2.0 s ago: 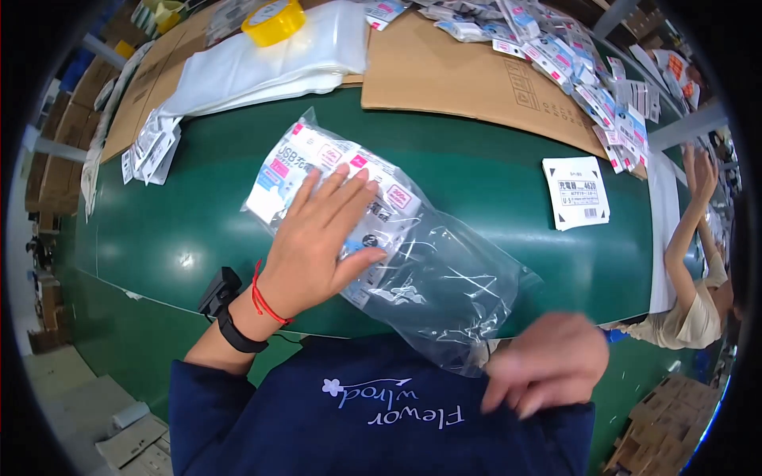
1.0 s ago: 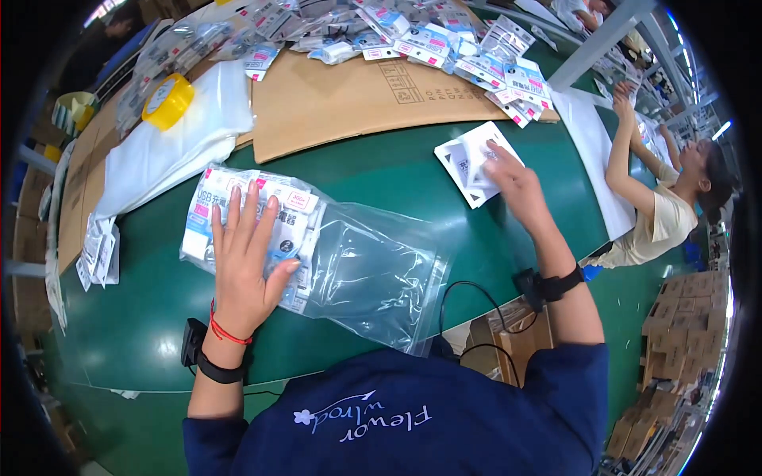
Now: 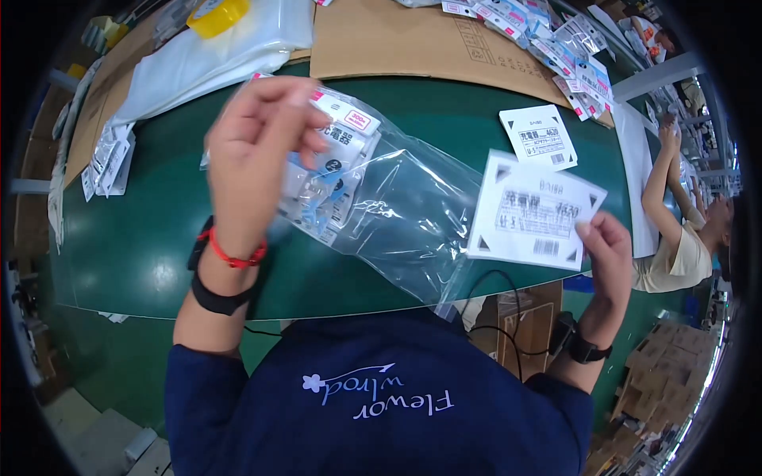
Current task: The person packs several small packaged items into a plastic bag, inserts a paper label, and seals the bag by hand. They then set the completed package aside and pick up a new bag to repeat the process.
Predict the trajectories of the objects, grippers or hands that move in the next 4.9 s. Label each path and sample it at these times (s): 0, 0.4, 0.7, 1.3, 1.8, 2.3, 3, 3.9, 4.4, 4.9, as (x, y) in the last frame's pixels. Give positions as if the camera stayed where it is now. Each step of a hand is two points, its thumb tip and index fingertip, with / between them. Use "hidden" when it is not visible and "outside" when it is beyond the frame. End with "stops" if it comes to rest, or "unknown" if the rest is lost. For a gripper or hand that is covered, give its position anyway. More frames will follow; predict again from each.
clear plastic bag filled with USB chargers: (355, 190) (342, 184) (335, 180) (335, 174) (335, 171) (343, 178) (354, 191) stops
white printed paper label: (536, 214) (451, 230) (392, 175) (325, 142) (304, 128) (300, 131) (292, 126) (287, 134) (289, 130) (288, 127)
left hand: (301, 93)/(313, 85) (222, 109)/(231, 98) (193, 149)/(200, 138) (229, 96)/(247, 93) (237, 94)/(254, 91) (269, 130)/(271, 88) (421, 318)/(421, 312) (394, 320)/(392, 307) (355, 285)/(362, 272) (332, 258)/(339, 253)
right hand: (583, 226)/(583, 231) (501, 235)/(502, 243) (446, 190)/(441, 191) (392, 171)/(383, 169) (361, 155)/(367, 164) (400, 197)/(400, 200) (458, 314)/(455, 301) (647, 275)/(643, 264) (589, 299)/(597, 297) (451, 172)/(437, 140)

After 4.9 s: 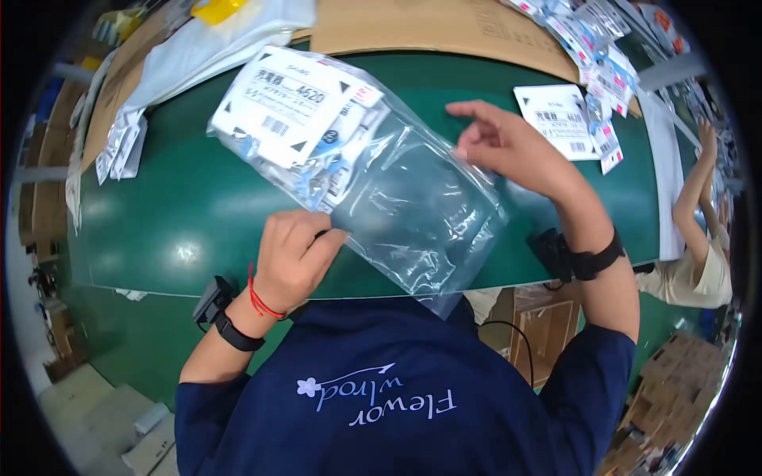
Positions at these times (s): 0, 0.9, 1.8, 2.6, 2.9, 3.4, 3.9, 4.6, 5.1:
clear plastic bag filled with USB chargers: (355, 173) (333, 177) (289, 134) (293, 122) (302, 111) (316, 122) (325, 114) (298, 110) (321, 120)
white printed paper label: (287, 105) (289, 114) (284, 111) (294, 110) (307, 99) (322, 107) (343, 95) (322, 86) (338, 114)
left hand: (333, 240)/(339, 234) (288, 259)/(281, 248) (237, 169)/(262, 162) (208, 73)/(239, 66) (225, 58)/(254, 54) (255, 63)/(259, 52) (248, 72)/(254, 68) (246, 67)/(261, 85) (283, 85)/(298, 74)
right hand: (462, 150)/(448, 116) (467, 191)/(451, 141) (354, 83)/(343, 108) (374, 52)/(373, 65) (386, 38)/(378, 53) (385, 53)/(393, 62) (387, 40)/(389, 26) (315, 123)/(294, 92) (390, 68)/(382, 59)

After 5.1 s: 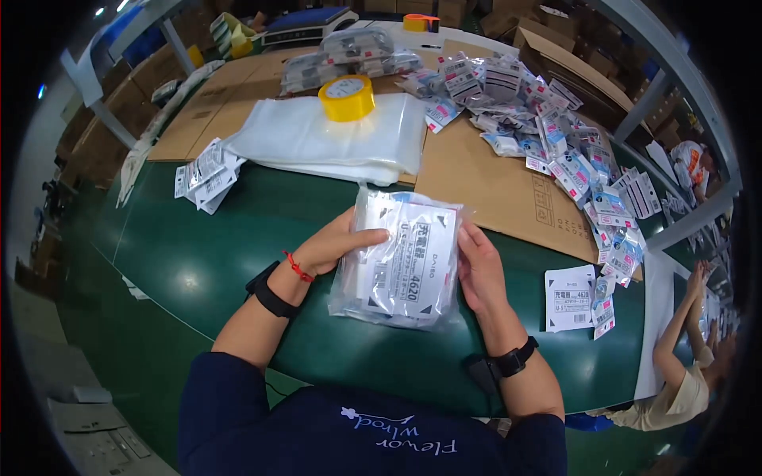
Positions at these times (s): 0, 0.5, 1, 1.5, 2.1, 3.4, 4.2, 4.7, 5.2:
clear plastic bag filled with USB chargers: (399, 258) (296, 113) (255, 86) stops
white printed paper label: (411, 256) (286, 96) hidden hidden hidden hidden hidden hidden hidden
clear plastic bag: hidden hidden (336, 142) (342, 139) (345, 136) (377, 121) (358, 279) (344, 274) (393, 268)
left hand: (388, 226)/(395, 213) (256, 104)/(268, 101) (335, 132)/(329, 128) (354, 124)/(348, 122) (351, 116)/(340, 117) (358, 113)/(361, 113) (377, 289)/(383, 242) (397, 290)/(401, 246) (384, 253)/(387, 210)
right hand: (462, 234)/(456, 220) (468, 235)/(457, 222) (466, 242)/(456, 227) (453, 244)/(447, 227) (449, 247)/(441, 229) (447, 245)/(440, 228) (471, 287)/(474, 261) (404, 317)/(416, 258) (506, 297)/(528, 254)

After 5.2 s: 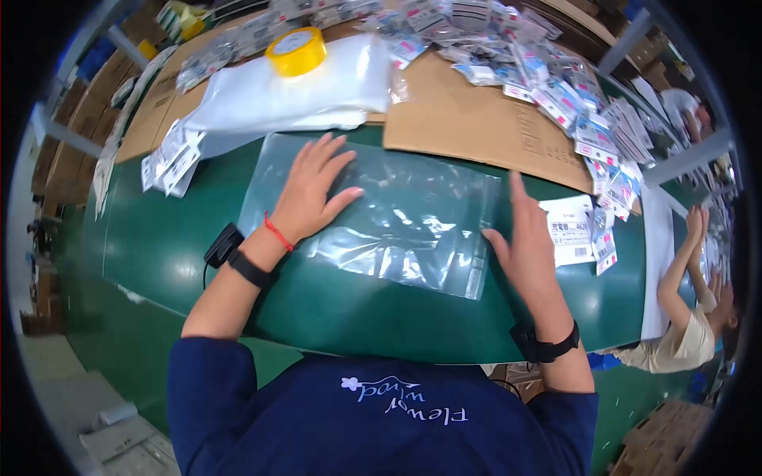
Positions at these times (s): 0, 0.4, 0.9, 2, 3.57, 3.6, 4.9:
stack of packaged USB chargers: hidden hidden hidden hidden (408, 191) (414, 196) (369, 218)
pile of packaged USB chargers: (536, 65) (536, 65) (516, 71) (475, 82) (490, 73) stops
left hand: (358, 200)/(354, 155) (347, 194)/(341, 154) (362, 223)/(369, 181) (377, 240)/(373, 196) (383, 172)/(406, 173) (392, 175)/(417, 179) (356, 202)/(358, 166)
right hand: (497, 230)/(515, 182) (556, 151)/(587, 121) (567, 111)/(582, 120) (535, 79)/(551, 82) (530, 200)/(544, 155) (494, 209)/(501, 159) (455, 151)/(412, 115)

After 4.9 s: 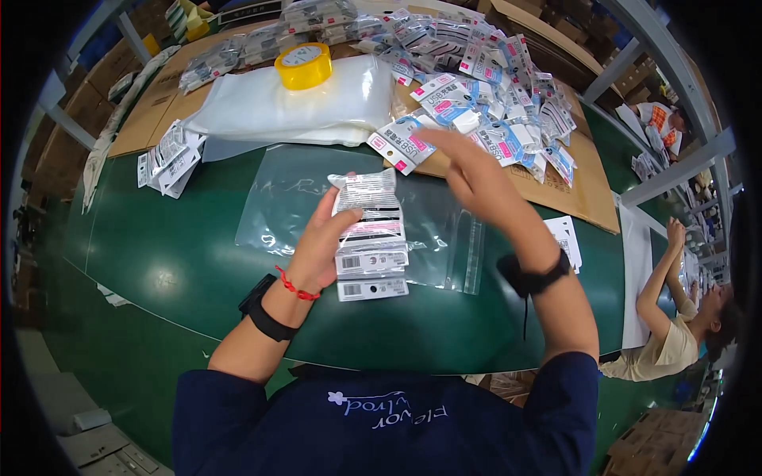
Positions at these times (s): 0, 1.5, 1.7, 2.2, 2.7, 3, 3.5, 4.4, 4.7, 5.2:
clear plastic bag: (357, 220) (357, 220) (357, 220) (357, 220) (376, 237) (385, 244) (384, 242) (378, 257) (392, 248) (414, 250)
stack of packaged USB chargers: (369, 232) (378, 226) (380, 223) (542, 209) (484, 289) (452, 286) (421, 258) (327, 219) (319, 214) (325, 222)
left hand: (359, 215)/(361, 182) (370, 202)/(360, 169) (373, 198)/(368, 170) (448, 213)/(442, 201) (447, 254)/(442, 250) (463, 292)/(466, 282) (469, 361)/(475, 353) (459, 392)/(494, 376) (359, 209)/(364, 196) (371, 210)/(364, 188)
right hand: (454, 174)/(418, 138) (395, 284)/(358, 249) (394, 294)/(376, 250) (559, 198)/(548, 184) (482, 273)/(474, 258) (452, 274)/(443, 255) (426, 238)/(414, 228) (370, 249)/(365, 225) (497, 267)/(493, 273) (435, 128)/(438, 93)

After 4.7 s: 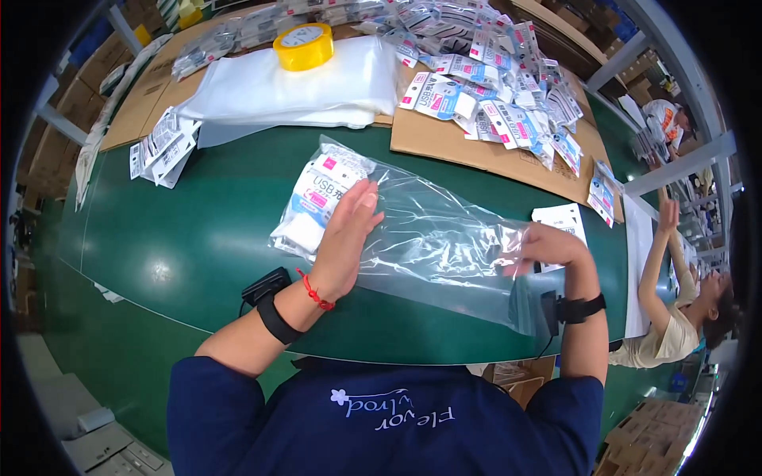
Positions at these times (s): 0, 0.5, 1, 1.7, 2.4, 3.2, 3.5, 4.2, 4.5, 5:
clear plastic bag: (402, 236) (430, 239) (430, 239) (430, 239) (430, 239) (442, 256) (415, 252) (400, 256) (416, 262) (439, 255)
stack of packaged USB chargers: (321, 200) (329, 209) (329, 209) (329, 209) (329, 209) (329, 209) (329, 209) (336, 215) (364, 216) (369, 203)
stack of packaged USB chargers: hidden hidden (354, 146) (446, 198) (509, 258) (506, 287) (450, 272) (399, 238) (405, 209) (403, 192)
left hand: (364, 194)/(367, 181) (378, 196)/(368, 172) (338, 143)/(357, 128) (436, 190)/(439, 169) (497, 249)/(493, 234) (497, 286)/(498, 280) (503, 312)/(505, 307) (506, 362)/(509, 351) (500, 384)/(504, 376) (463, 256)/(465, 223)
right hand: (506, 254)/(501, 260) (440, 110)/(444, 75) (483, 122)/(504, 91) (516, 241)/(503, 181) (520, 251)/(530, 220) (495, 272)/(485, 254) (464, 278)/(451, 244) (420, 242)/(411, 237) (430, 201)/(413, 200) (441, 198)/(422, 205)

